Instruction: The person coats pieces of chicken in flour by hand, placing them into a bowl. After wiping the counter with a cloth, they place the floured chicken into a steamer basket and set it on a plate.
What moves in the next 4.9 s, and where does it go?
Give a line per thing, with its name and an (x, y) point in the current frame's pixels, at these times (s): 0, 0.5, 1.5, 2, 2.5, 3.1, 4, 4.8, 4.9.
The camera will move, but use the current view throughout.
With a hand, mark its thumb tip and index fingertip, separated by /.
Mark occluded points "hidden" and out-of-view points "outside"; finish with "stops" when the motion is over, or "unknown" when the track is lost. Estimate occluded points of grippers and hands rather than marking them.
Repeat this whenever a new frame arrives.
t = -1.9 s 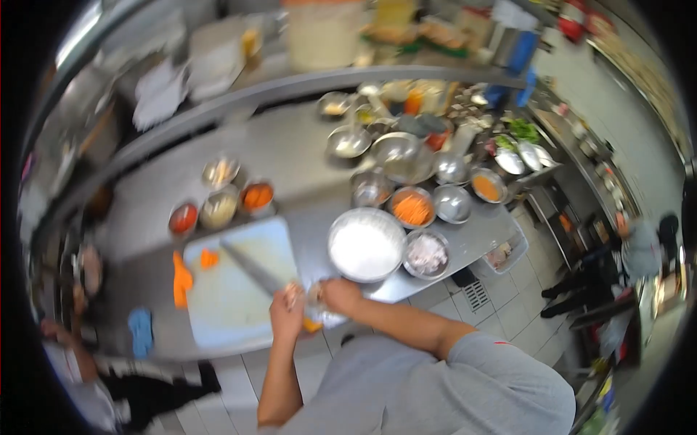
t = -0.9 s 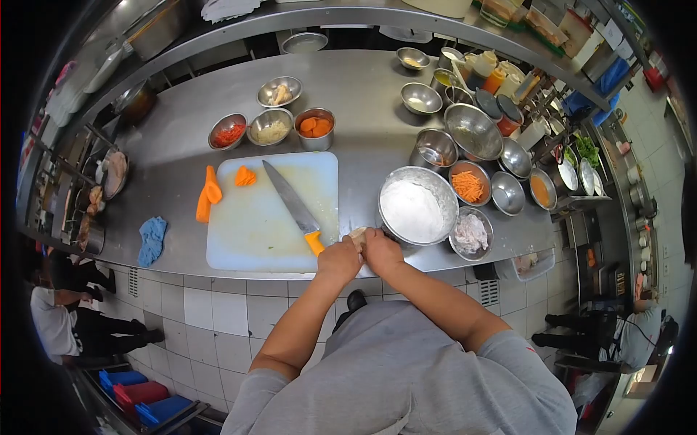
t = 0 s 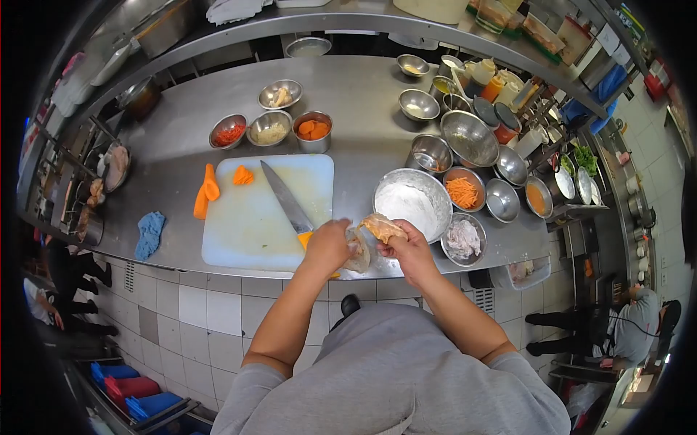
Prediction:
raw chicken piece: (381, 227) (402, 208) (434, 214) (434, 218) (430, 196) (404, 224) hidden (409, 215) (403, 216)
raw chicken piece: (355, 251) (360, 251) (369, 249) stops
left hand: (349, 253)/(344, 229) (401, 216)/(405, 210) (430, 215)/(432, 212) (429, 219)/(433, 210) (422, 194)/(425, 190) (393, 221)/(387, 217) (411, 236)/(409, 228) (411, 203)/(407, 197) (403, 206)/(402, 199)
right hand: (388, 236)/(382, 227) (408, 209)/(402, 199) (447, 208)/(439, 200) (443, 222)/(438, 216) (459, 214)/(458, 198) (443, 230)/(440, 218) (446, 231)/(444, 210) stops

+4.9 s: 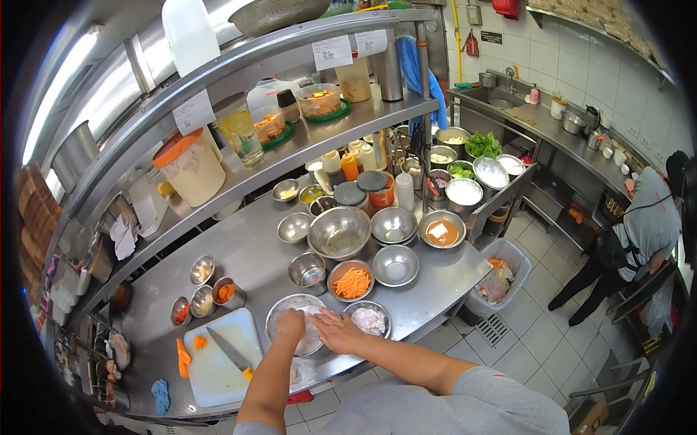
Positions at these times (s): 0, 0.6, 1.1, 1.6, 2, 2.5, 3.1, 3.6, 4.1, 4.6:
raw chicken piece: (308, 330) (310, 326) (306, 324) (307, 320) (334, 304) (367, 316) hidden hidden hidden hidden
raw chicken piece: (282, 367) (282, 367) (282, 367) (282, 367) (282, 367) (282, 367) (277, 364) (273, 361) (257, 341) (284, 331)
clear plastic bag: (294, 374) (294, 374) (294, 374) (294, 374) (294, 374) (294, 374) (287, 366) (275, 367) (414, 273) hidden
left hand: (302, 323)/(301, 317) (305, 330)/(300, 327) (300, 324)/(291, 322) (295, 315)/(290, 311) (319, 298)/(316, 290) (351, 318)/(354, 314) (278, 363)/(277, 357) (277, 368)/(267, 357) (252, 344)/(252, 334) (277, 334)/(278, 329)
right hand: (320, 334)/(312, 316) (318, 332)/(310, 315) (319, 332)/(310, 315) (391, 308)/(395, 285) (476, 322)/(486, 306) (439, 321)/(442, 301) (355, 358)/(347, 350) (283, 369)/(272, 354) (410, 280)/(415, 264) (465, 261)/(470, 249)

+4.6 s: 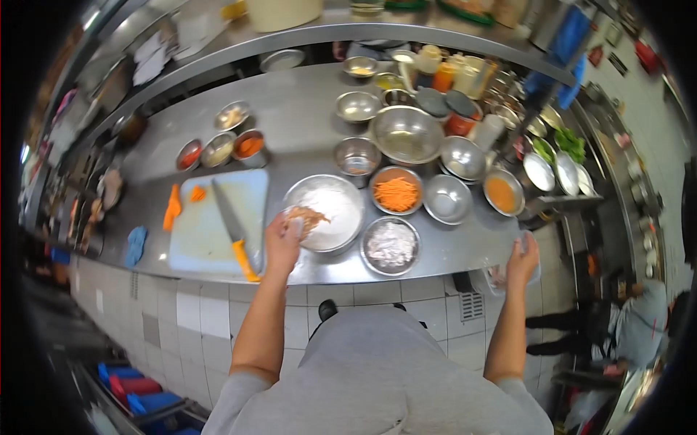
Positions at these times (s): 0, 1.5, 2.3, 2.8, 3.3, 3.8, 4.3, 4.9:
raw chicken piece: (306, 219) (292, 225) (293, 217) (297, 224) (301, 201) (329, 224) (326, 210) (334, 211)
left hand: (298, 220)/(300, 214) (290, 221)/(297, 218) (295, 219)/(295, 214) (294, 217)/(295, 217) (301, 201)/(305, 193) (325, 213)/(329, 206) (321, 213)/(319, 202) (338, 214)/(332, 203)
right hand: (517, 241)/(527, 232) (304, 224)/(300, 216) (302, 223)/(300, 212) (304, 220)/(298, 217) (334, 216)/(339, 194) (347, 263)/(346, 240) (455, 293)/(463, 278) (485, 323)/(492, 313)

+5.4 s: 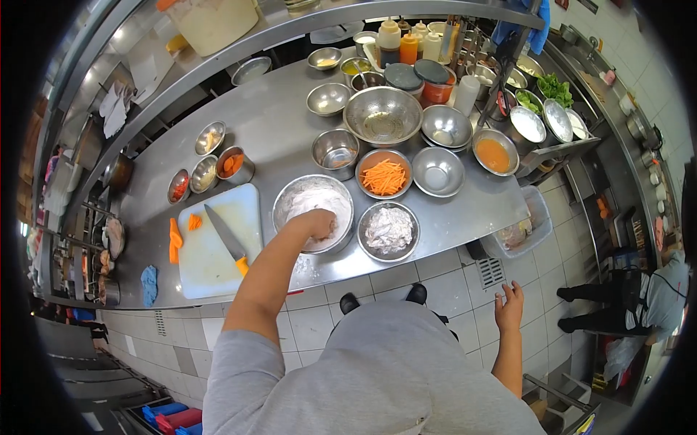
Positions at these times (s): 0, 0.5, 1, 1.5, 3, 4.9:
small steel bowl of floured chicken: (389, 231) (389, 231) (389, 231) (389, 231) (379, 245) (175, 418)
left hand: (327, 235)/(329, 229) (315, 224)/(313, 214) (322, 222)/(333, 212) (323, 228)/(316, 218) (377, 282)/(378, 275) (183, 424)/(182, 425)

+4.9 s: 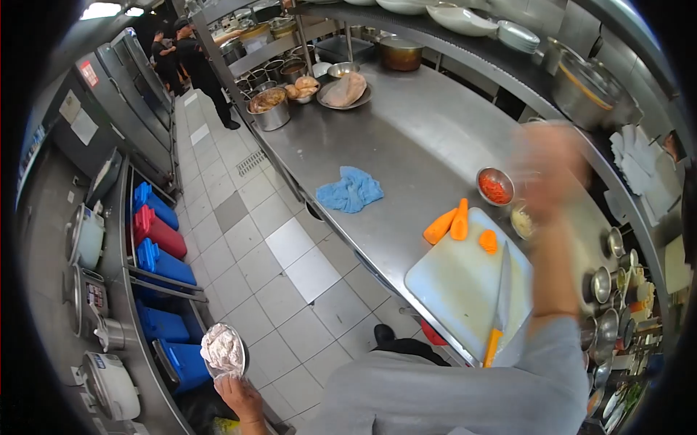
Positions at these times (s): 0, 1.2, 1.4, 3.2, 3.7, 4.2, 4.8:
small steel bowl of floured chicken: (223, 351) (251, 382) (292, 412) (491, 406) (498, 407) (364, 402) (225, 310)
blue cloth: (348, 190) (536, 406) (532, 363) (545, 421) outside (542, 400) hidden
left hand: (241, 381)/(238, 383) (259, 404)/(251, 397) (296, 431)/(285, 424) outside/(483, 430) outside/(499, 432) (374, 432)/(375, 434) (226, 346)/(226, 343)
right hand: (540, 159)/(547, 134) (542, 406)/(540, 402) (520, 380)/(525, 371) (538, 432)/(541, 430) outside (522, 401)/(537, 390) (248, 316)/(248, 313)

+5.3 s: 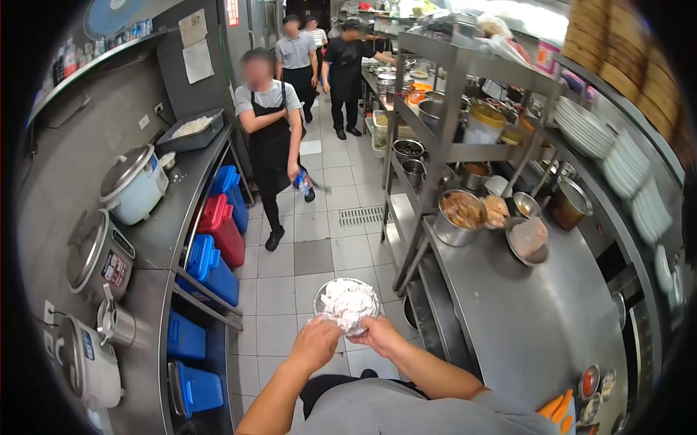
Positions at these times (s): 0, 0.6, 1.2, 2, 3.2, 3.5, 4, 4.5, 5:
small steel bowl of floured chicken: (346, 306) (334, 162) (338, 111) (348, 91) (356, 63) (366, 60) (384, 67) (394, 64) hidden
left hand: (336, 338)/(337, 337) (315, 164)/(313, 162) (328, 112)/(329, 114) (340, 91)/(341, 93) (351, 64)/(352, 65) (361, 60)/(363, 61) (380, 67)/(381, 68) (395, 68)/(397, 68) (378, 59)/(381, 61)
right hand: (358, 324)/(350, 314) (339, 168)/(340, 168) (342, 113)/(344, 115) (361, 97)/(366, 100) (368, 79)/(371, 79) (369, 81)/(372, 80) (358, 82)/(358, 83) (327, 82)/(324, 85) (305, 98)/(300, 101)

